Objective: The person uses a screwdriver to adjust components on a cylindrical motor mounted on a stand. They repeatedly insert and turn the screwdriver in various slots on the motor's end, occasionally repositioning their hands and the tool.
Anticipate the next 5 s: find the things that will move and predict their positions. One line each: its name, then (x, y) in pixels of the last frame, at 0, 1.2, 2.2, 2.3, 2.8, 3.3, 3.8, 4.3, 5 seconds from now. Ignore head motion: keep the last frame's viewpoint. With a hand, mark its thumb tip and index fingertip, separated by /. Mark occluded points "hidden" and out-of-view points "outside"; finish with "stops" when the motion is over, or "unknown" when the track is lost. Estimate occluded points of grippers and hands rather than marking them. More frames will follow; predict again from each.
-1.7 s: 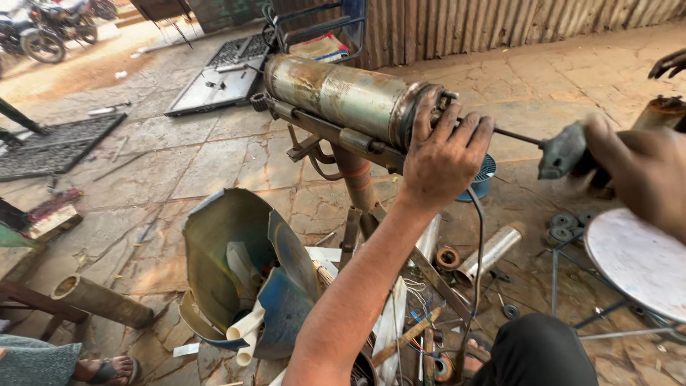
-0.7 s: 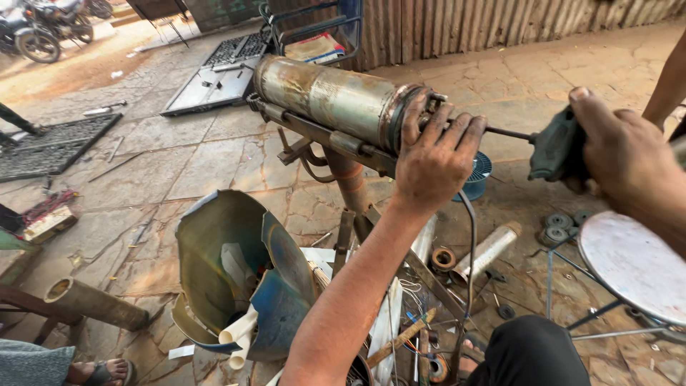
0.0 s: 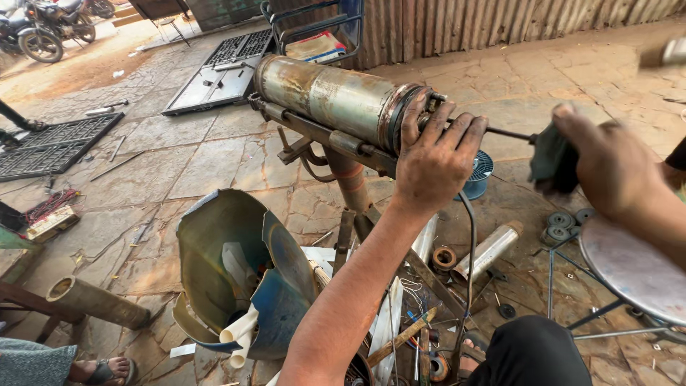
green T-handle screwdriver: (535, 139) (551, 166) (510, 194) (501, 192) (502, 193) (559, 193) (528, 176) (527, 155) (513, 154)
cylindrical steel motor: (341, 98) (356, 102) (352, 105) (347, 104) (349, 102) (343, 108) (348, 104) (343, 105) (349, 107)
left hand: (474, 135)/(479, 121) (450, 107)/(437, 81) (411, 70)/(424, 91) (410, 70)/(423, 93) (406, 72)/(420, 86) (396, 67)/(423, 93) (395, 64)/(425, 95) (400, 64)/(423, 97) (457, 132)/(460, 120)
right hand: (553, 151)/(570, 118) (558, 184)/(566, 164) (531, 209)/(507, 195) (532, 212)/(497, 208) (514, 200)/(504, 171) (544, 203)/(564, 181) (540, 183)/(548, 166) (543, 153)/(523, 149) (529, 211)/(512, 150)

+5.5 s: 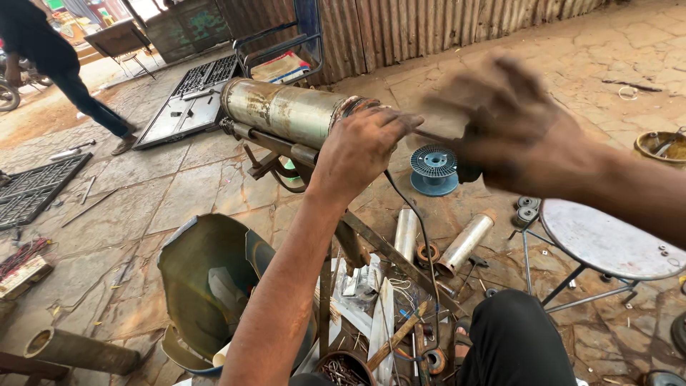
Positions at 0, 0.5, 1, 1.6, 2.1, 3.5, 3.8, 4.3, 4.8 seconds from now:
green T-handle screwdriver: (454, 144) (439, 116) (510, 189) (454, 169) (426, 148) (472, 205) (415, 217) (417, 184) (407, 218)
cylindrical steel motor: (300, 114) (298, 112) (296, 114) (310, 113) (292, 109) (282, 120) (279, 118) stops
left hand: (398, 132)/(418, 116) (393, 127)/(402, 105) (402, 147)/(409, 126) (387, 116)/(374, 105) (326, 44)/(328, 56) (322, 69)/(326, 87) (326, 61)/(330, 81) (329, 55)/(337, 76) (324, 62)/(335, 69)
right hand: (469, 164)/(424, 123) (465, 146)/(435, 137) (522, 197)/(517, 162) (454, 178)/(462, 164) (456, 165)/(431, 141) (464, 195)/(473, 228) (411, 252)/(443, 249) (431, 236)/(431, 210) (408, 263)/(432, 255)

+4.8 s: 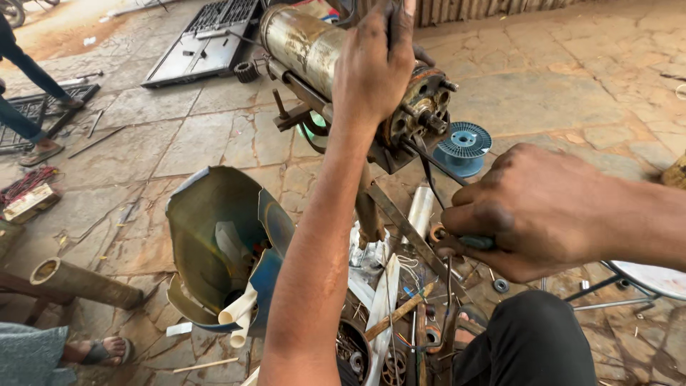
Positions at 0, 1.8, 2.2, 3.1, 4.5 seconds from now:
green T-handle screwdriver: (465, 198) (328, 348) (321, 340) (302, 320) hidden
left hand: (407, 6)/(411, 20) (335, 329)/(337, 348) (321, 315)/(325, 321) (300, 315)/(300, 317) (301, 370)/(312, 360)

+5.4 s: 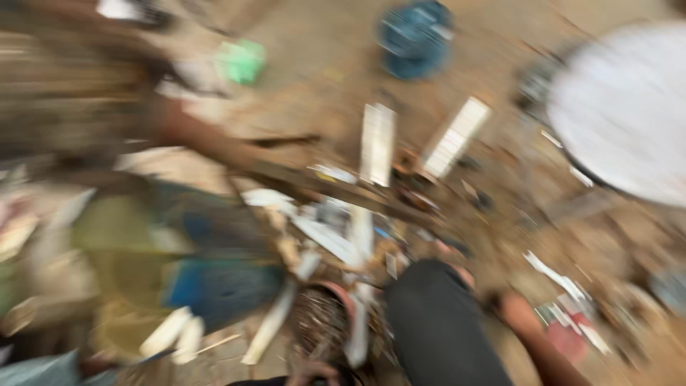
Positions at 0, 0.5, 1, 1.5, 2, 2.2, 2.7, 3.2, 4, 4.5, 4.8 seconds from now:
green T-handle screwdriver: hidden hidden (277, 331) (291, 328) outside outside (35, 285) (76, 150) (74, 140) outside (1, 127)
small metal socket: hidden hidden (15, 53) outside outside hidden hidden hidden hidden hidden hidden
left hand: (326, 355)/(333, 354) (333, 353)/(340, 354) (285, 327)/(284, 314) (297, 316)/(310, 319) outside outside outside/(7, 154) outside/(46, 9) outside outside/(4, 31) outside/(15, 43)
right hand: (481, 302)/(484, 298) (499, 232)/(495, 234) (42, 64)/(49, 22) outside outside unknown

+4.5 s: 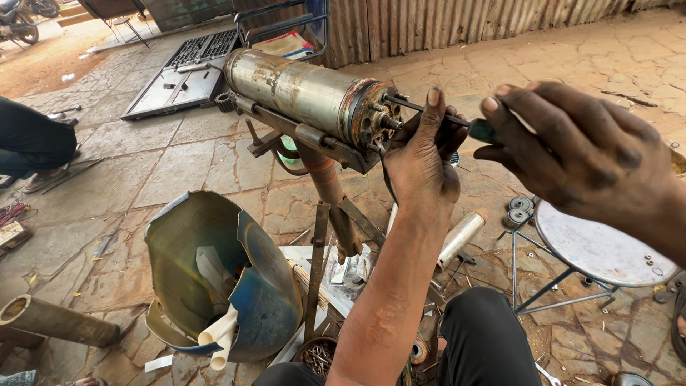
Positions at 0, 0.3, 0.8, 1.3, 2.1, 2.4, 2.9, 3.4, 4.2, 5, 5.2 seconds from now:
green T-handle screwdriver: (467, 124) (474, 126) (464, 123) (472, 118) (476, 112) (478, 116) (471, 116) (473, 115) (458, 133) stops
left hand: (434, 99)/(437, 105) (432, 99)/(434, 108) (434, 104)/(440, 101) (439, 102)/(447, 95) (441, 99)/(445, 92) (443, 100)/(448, 95) (438, 105)/(441, 101) (436, 109)/(442, 103) (419, 109)/(426, 107) stops
right hand: (504, 157)/(498, 110) (514, 130)/(497, 106) (506, 127)/(519, 98) (509, 143)/(521, 93) (490, 132)/(515, 106) (487, 150)/(533, 80) (493, 144)/(531, 81) (492, 105)/(505, 117) (470, 162)/(503, 104) (495, 123)/(513, 105) (460, 135)/(507, 85)

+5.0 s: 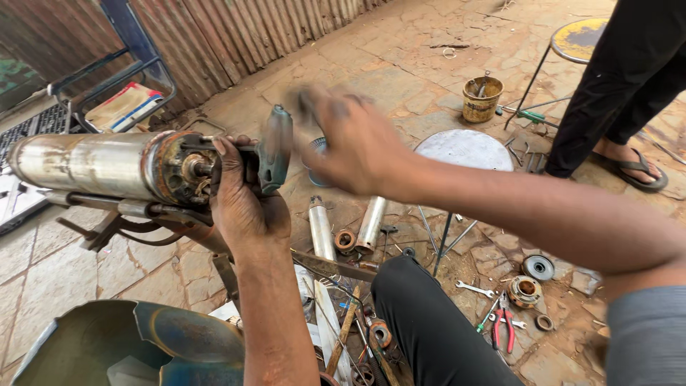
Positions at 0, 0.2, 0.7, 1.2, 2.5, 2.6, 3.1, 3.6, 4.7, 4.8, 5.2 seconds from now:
green T-handle screwdriver: (265, 150) (257, 158) (259, 170) (248, 158) (273, 171) (306, 138) (297, 189) (300, 197) (299, 210) (293, 206) (297, 242)
cylindrical steel motor: (113, 166) (113, 166) (113, 166) (125, 164) (127, 159) (134, 145) (118, 167) (116, 168) (114, 173) (114, 171) (112, 159)
left hand: (217, 147)/(229, 142) (217, 145)/(228, 140) (213, 153)/(225, 145) (119, 127)/(181, 134) (134, 135)/(189, 125) (154, 91)/(190, 97) (122, 144)/(193, 123) (95, 175)/(187, 142) (156, 162)/(188, 138) (196, 168)/(188, 138) (162, 183)/(171, 148)
right hand: (288, 136)/(308, 108) (239, 172)/(263, 104) (257, 165)/(224, 141) (297, 213)/(234, 178) (248, 172)/(272, 140) (296, 128)/(308, 120) (313, 209)/(311, 194) (322, 232)/(313, 216) (343, 191)/(291, 240) (335, 215)/(308, 221) (335, 286)/(340, 263)

